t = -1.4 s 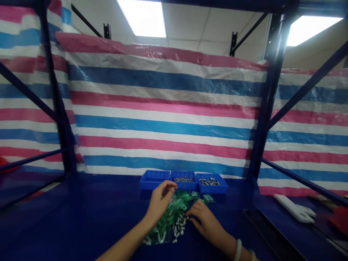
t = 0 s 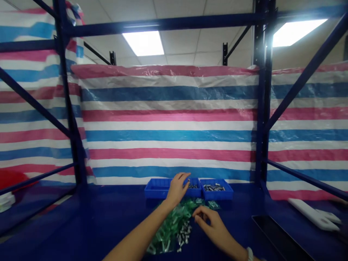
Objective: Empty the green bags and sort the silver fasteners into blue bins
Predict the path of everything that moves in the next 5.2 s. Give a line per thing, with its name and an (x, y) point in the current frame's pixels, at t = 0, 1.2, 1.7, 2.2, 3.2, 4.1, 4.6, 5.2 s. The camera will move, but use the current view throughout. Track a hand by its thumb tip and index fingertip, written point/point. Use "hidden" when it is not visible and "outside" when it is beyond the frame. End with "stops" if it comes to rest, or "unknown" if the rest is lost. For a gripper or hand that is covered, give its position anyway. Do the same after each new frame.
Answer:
small silver fastener: hidden (194, 227) (191, 219) (191, 221) (189, 185) hidden hidden hidden
small silver fastener: hidden hidden hidden hidden hidden (191, 228) (192, 218) hidden
left hand: (188, 184)/(191, 177) (174, 207)/(181, 203) (187, 224)/(192, 220) (189, 225)/(191, 222) (187, 186)/(190, 184) (183, 210)/(188, 204) (192, 223)/(193, 220) (188, 182)/(186, 175)
right hand: (195, 216)/(193, 219) (197, 228)/(192, 224) (190, 220)/(194, 220) (194, 221)/(190, 222) (197, 208)/(196, 210) (194, 226)/(193, 226) (193, 216)/(195, 226) (199, 208)/(197, 215)

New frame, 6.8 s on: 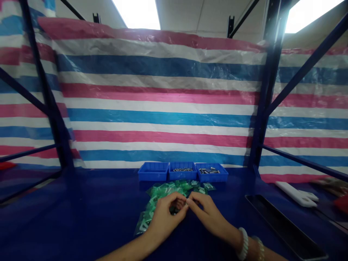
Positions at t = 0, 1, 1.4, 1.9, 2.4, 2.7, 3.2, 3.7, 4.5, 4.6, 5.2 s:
small silver fastener: hidden (182, 219) (187, 204) (188, 172) hidden hidden hidden hidden hidden hidden hidden
small silver fastener: hidden hidden hidden hidden hidden hidden (188, 197) (187, 198) (188, 189) (188, 172) hidden
left hand: (187, 206)/(188, 206) (171, 191)/(179, 186) (183, 210)/(186, 197) (186, 174)/(190, 174) (179, 186)/(187, 183) (178, 192)/(186, 189) (181, 199)/(189, 195) (186, 202)/(189, 199) (186, 187)/(190, 187) (184, 175)/(189, 173) (173, 182)/(181, 178)
right hand: (186, 199)/(189, 211) (186, 218)/(183, 219) (187, 201)/(189, 207) (189, 190)/(189, 204) (186, 216)/(180, 215) (189, 212)/(181, 212) (189, 199)/(187, 198) (188, 198)/(189, 197) (188, 193)/(187, 201) (187, 192)/(186, 199) (184, 206)/(181, 204)

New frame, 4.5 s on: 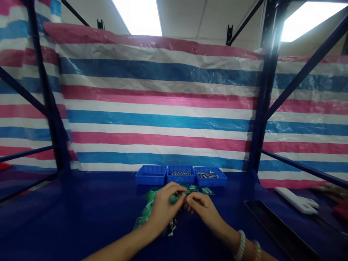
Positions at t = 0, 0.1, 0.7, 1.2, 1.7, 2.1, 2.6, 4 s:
small silver fastener: (186, 194) (186, 176) hidden hidden hidden hidden hidden hidden
small silver fastener: hidden hidden (179, 210) (185, 204) (186, 207) (180, 183) hidden hidden
left hand: (184, 192)/(188, 192) (183, 179)/(187, 178) (171, 186)/(179, 182) (175, 201)/(183, 195) (187, 211)/(186, 207) (179, 185)/(182, 184) (170, 187)/(176, 183) (183, 206)/(185, 205)
right hand: (186, 198)/(185, 206) (185, 197)/(184, 205) (182, 212)/(179, 210) (182, 211)/(186, 203) (183, 201)/(190, 209) (189, 187)/(187, 203) (186, 208)/(183, 208) (182, 201)/(186, 205)

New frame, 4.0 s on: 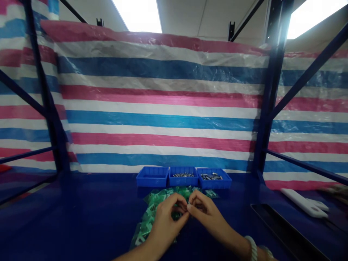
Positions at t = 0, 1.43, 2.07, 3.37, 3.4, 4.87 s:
small silver fastener: (188, 207) (186, 169) hidden hidden hidden hidden
small silver fastener: hidden hidden hidden (191, 200) (191, 200) (206, 177)
left hand: (187, 210)/(189, 210) (185, 172)/(188, 170) (192, 184)/(195, 186) (192, 199)/(194, 198) (192, 199)/(194, 199) (178, 180)/(173, 172)
right hand: (187, 205)/(191, 209) (197, 186)/(194, 193) (202, 180)/(200, 186) (194, 200)/(191, 199) (194, 200)/(191, 199) (212, 181)/(205, 177)

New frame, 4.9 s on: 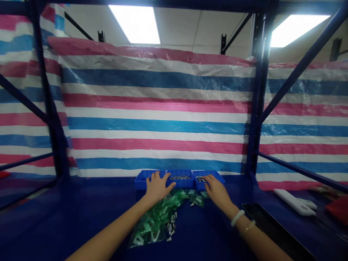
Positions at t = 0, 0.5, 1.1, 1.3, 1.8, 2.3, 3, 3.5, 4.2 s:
small silver fastener: (192, 204) (192, 204) (192, 208) (193, 207) (192, 193) (184, 212) hidden hidden hidden
left hand: (174, 183)/(170, 175) (173, 187)/(170, 183) (169, 191)/(170, 180) (171, 191)/(173, 179) (176, 200)/(179, 192) (184, 215)/(183, 207) (180, 181)/(186, 176) (169, 186)/(171, 186) (180, 193)/(183, 190)
right hand: (206, 183)/(200, 179) (205, 185)/(199, 182) (195, 211)/(192, 209) (195, 209)/(192, 209) (192, 194)/(189, 193) (182, 207)/(186, 211) (207, 205)/(195, 207) (202, 200)/(196, 206) (192, 197)/(192, 197)

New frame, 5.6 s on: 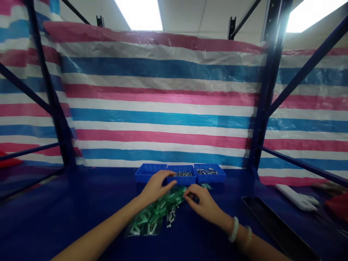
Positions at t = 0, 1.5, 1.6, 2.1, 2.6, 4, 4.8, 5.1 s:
pile of green plastic bags: (157, 211) (162, 209) (161, 209) (164, 204) (160, 202) (156, 200) stops
small silver fastener: hidden hidden hidden hidden hidden hidden (185, 218) (184, 209)
left hand: (176, 182)/(177, 174) (163, 200)/(172, 193) (163, 200)/(172, 192) (160, 216)/(174, 195) (170, 240)/(171, 223) (182, 200)/(183, 203) (169, 199)/(180, 191) (174, 207)/(184, 202)
right hand: (186, 197)/(184, 199) (170, 231)/(168, 220) (171, 230)/(169, 220) (182, 224)/(176, 222) (186, 206)/(190, 214) (185, 198)/(184, 216) (190, 221)/(188, 221) (187, 210)/(185, 210)

